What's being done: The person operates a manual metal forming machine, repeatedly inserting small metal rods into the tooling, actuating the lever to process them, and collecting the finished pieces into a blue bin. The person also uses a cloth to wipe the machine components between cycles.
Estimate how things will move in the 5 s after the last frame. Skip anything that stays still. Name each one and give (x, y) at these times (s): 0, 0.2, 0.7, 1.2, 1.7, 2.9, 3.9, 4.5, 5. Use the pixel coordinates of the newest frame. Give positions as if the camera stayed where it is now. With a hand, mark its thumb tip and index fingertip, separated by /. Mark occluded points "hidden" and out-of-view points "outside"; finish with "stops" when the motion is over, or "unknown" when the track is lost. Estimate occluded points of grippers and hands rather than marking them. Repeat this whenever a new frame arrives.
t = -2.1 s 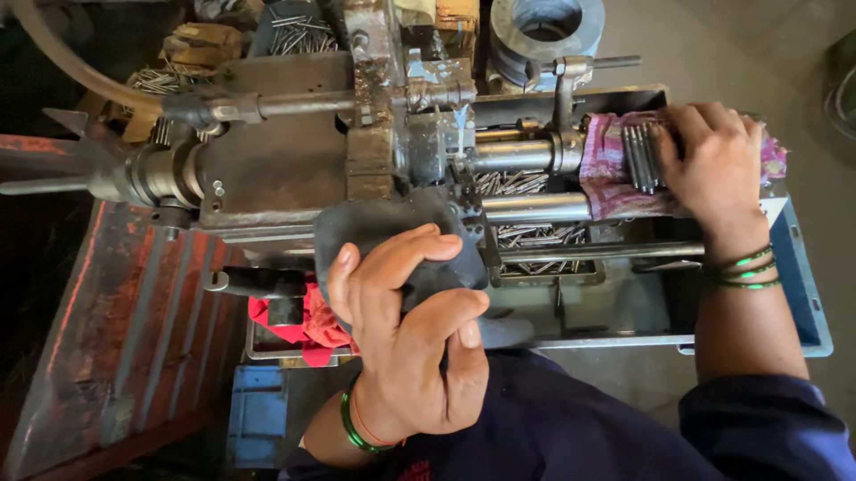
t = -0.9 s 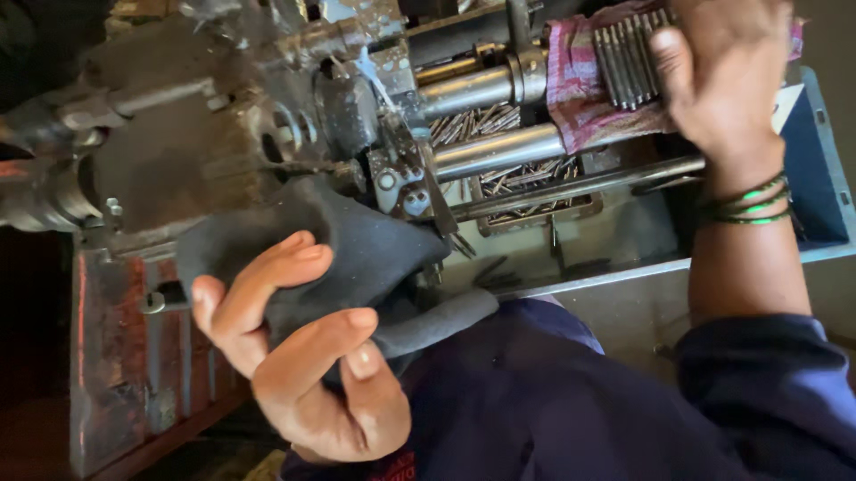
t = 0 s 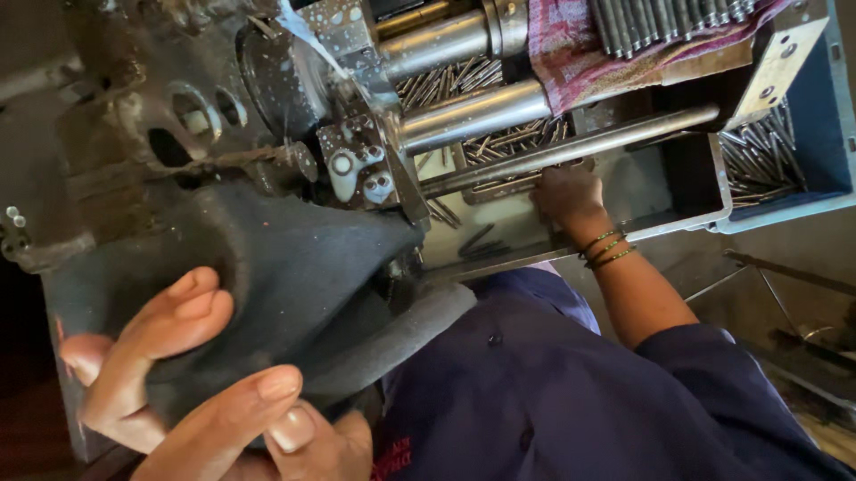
grey cloth: (281, 294) (284, 282) (300, 281) (299, 271) (304, 273) (304, 273) (300, 270) (302, 264) (286, 281)
bunch of metal rods: (481, 244) (481, 244) (481, 244) (481, 244) (475, 241) (465, 233) hidden hidden (578, 169)
left hand: (274, 362)/(280, 372) (289, 368)/(292, 370) (297, 373)/(302, 360) (305, 377)/(319, 371) (303, 382)/(316, 351) (290, 385)/(311, 357) (284, 398)/(317, 357) (293, 364)/(302, 346) (287, 355)/(276, 353)
right hand: (533, 190)/(545, 187) (534, 183)/(545, 179) (539, 208)/(550, 206) (494, 222)/(487, 209) (493, 235)/(490, 231) (489, 231)/(488, 229) (424, 226)/(410, 205) (443, 229)/(438, 220) (551, 162)/(548, 150)

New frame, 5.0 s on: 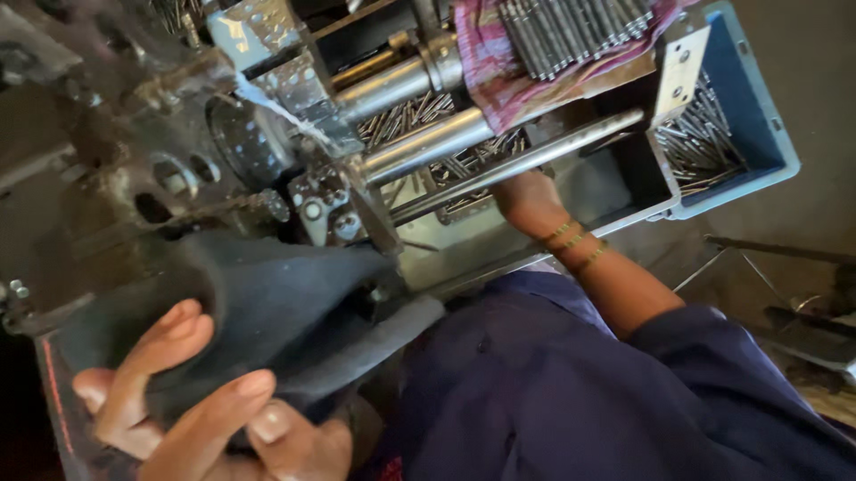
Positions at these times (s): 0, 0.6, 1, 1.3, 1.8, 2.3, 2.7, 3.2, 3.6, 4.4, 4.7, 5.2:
grey cloth: (254, 321) (251, 354) (242, 323) stops
red rag: hidden hidden hidden (246, 360) (224, 347) (232, 339) (242, 351) (239, 345) (235, 348) (257, 360) stops
black lever handle: (104, 365) (104, 365) (104, 365) (104, 365) (104, 365) (104, 365) (104, 365) (104, 365) (104, 365) (128, 345) (135, 337) (142, 342)
small metal rod: hidden hidden hidden hidden hidden (314, 111) (354, 93) (315, 121) (296, 129) (295, 125) (293, 122) (289, 128)
bunch of metal rods: (503, 190) (739, 95) (710, 124) hidden hidden hidden hidden hidden hidden hidden hidden hidden
left hand: (252, 377)/(243, 378) (284, 456)/(187, 438) (282, 446)/(273, 441) (280, 389)/(274, 383) (270, 326)/(255, 319) (286, 291)/(248, 297) (297, 288)/(264, 295) (295, 291)/(258, 301) (301, 298)/(240, 305) (117, 350)/(81, 359) (139, 323)/(113, 331) (159, 325)/(114, 355)
right hand: (497, 183)/(494, 173) (648, 103)/(658, 101) (641, 101)/(657, 91) (714, 36)/(741, 44) (446, 66)/(438, 56) (330, 104)/(329, 96) (382, 70)/(373, 63) (341, 113)/(321, 106) (346, 141)/(306, 110) (362, 163)/(321, 116) (361, 167)/(319, 117) (357, 172)/(317, 128)

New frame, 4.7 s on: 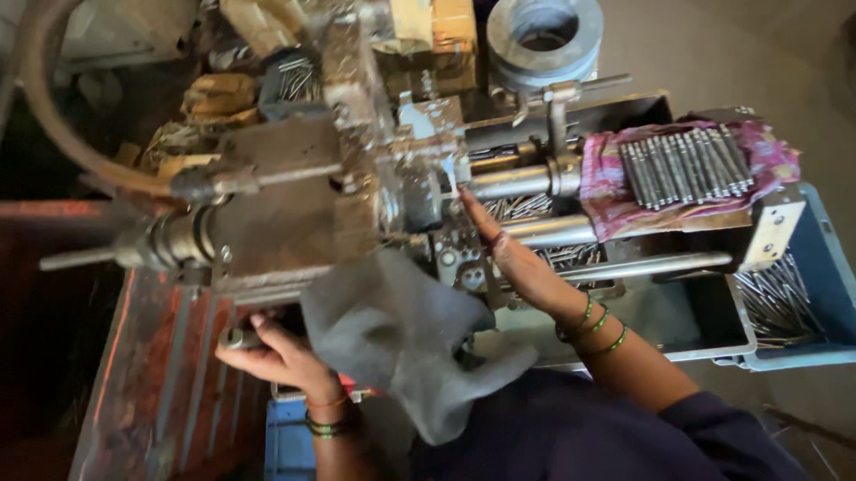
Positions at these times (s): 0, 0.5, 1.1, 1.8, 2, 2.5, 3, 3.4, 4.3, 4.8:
left hand: (257, 321)/(233, 322) (264, 328)/(215, 345) (271, 326)/(233, 331) (270, 326)/(242, 329) (271, 327)/(236, 328) (272, 326)/(247, 328) stops

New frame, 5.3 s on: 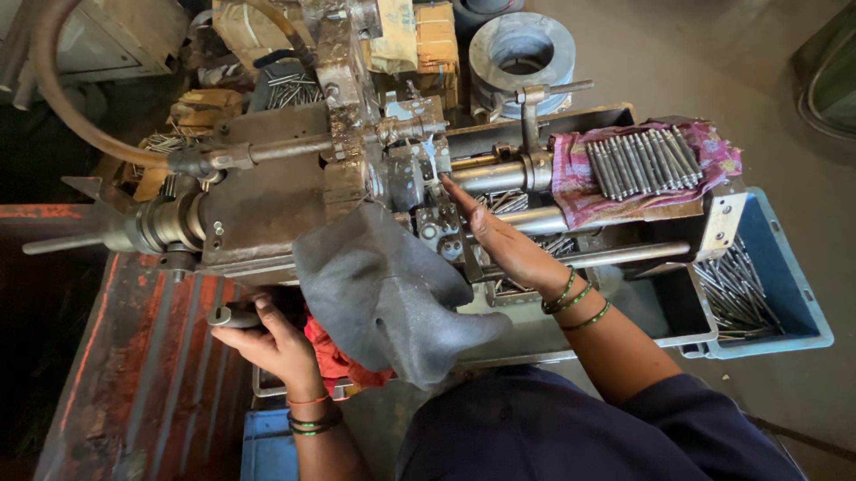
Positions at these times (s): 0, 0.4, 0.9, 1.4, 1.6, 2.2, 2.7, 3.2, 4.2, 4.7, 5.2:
left hand: (261, 301)/(235, 306) (262, 302)/(237, 306) (262, 303)/(232, 306) (262, 302)/(234, 305) (264, 306)/(223, 307) (299, 334)/(251, 321) (388, 312)/(329, 305) (414, 299)/(353, 296) (418, 296)/(361, 292) (416, 290)/(361, 284) (375, 296)/(318, 292)
right hand: (475, 214)/(449, 182) (477, 216)/(451, 183) (474, 217)/(448, 184) (474, 217)/(448, 184) (480, 219)/(453, 190) (589, 300)/(583, 282) (735, 258)/(733, 255) (727, 228)/(742, 221) (693, 224)/(707, 221) (686, 238)/(694, 229) (682, 229)/(682, 228)

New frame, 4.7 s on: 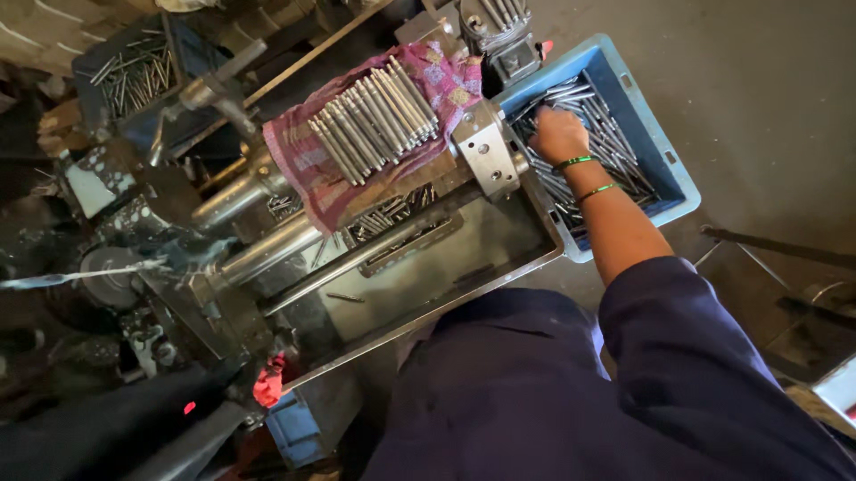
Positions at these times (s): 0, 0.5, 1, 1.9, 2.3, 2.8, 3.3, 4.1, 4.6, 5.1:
black lever handle: hidden hidden hidden (55, 448) (52, 447) (51, 450) (56, 446) (54, 449) outside outside
small metal rod: hidden hidden hidden (143, 253) (183, 224) (167, 234) (132, 260) (123, 269) stops
left hand: (215, 345)/(159, 362) (175, 369)/(117, 390) (101, 413)/(42, 441) (80, 418)/(55, 426) (81, 417)/(55, 426) (79, 420)/(53, 428) (88, 415)/(57, 424) (82, 419)/(56, 427) outside (244, 447)/(243, 434)
right hand: (526, 131)/(534, 114) (518, 122)/(523, 117) (424, 105)/(422, 69) (146, 248)/(155, 238) (184, 215)/(197, 209) (185, 222)/(181, 214) (152, 270)/(153, 235) (174, 292)/(151, 252) (179, 299)/(158, 257) (177, 301)/(161, 257)

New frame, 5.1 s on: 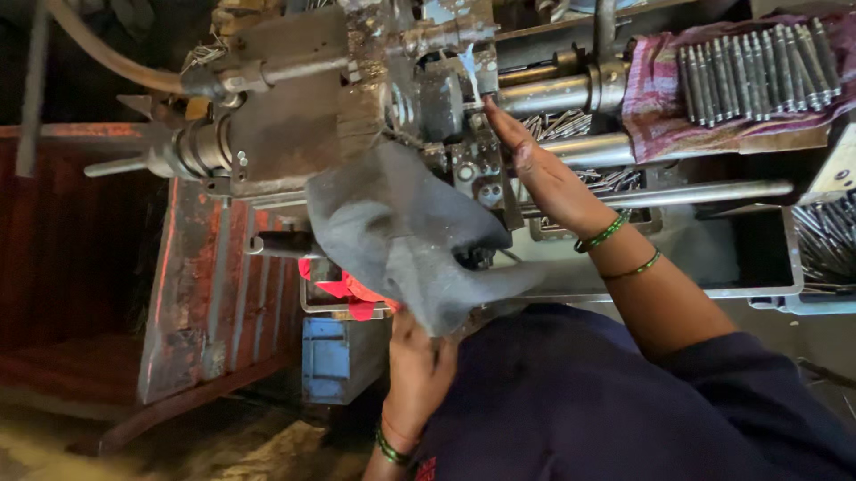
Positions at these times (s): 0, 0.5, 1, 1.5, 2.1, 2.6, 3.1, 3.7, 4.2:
left hand: (459, 325)/(460, 313) (497, 300)/(500, 303) (463, 298)/(456, 292) (449, 286)/(436, 283) (451, 290)/(448, 286) (445, 297)/(445, 291) (440, 294)/(441, 300) (450, 290)/(455, 304) (457, 291)/(463, 295)
right hand: (521, 149)/(488, 111) (531, 154)/(499, 109) (622, 224)/(613, 203) outside (793, 233)/(806, 227) (805, 231)/(802, 217) (759, 193)/(773, 171) (765, 173)/(789, 159) (759, 173)/(772, 162)

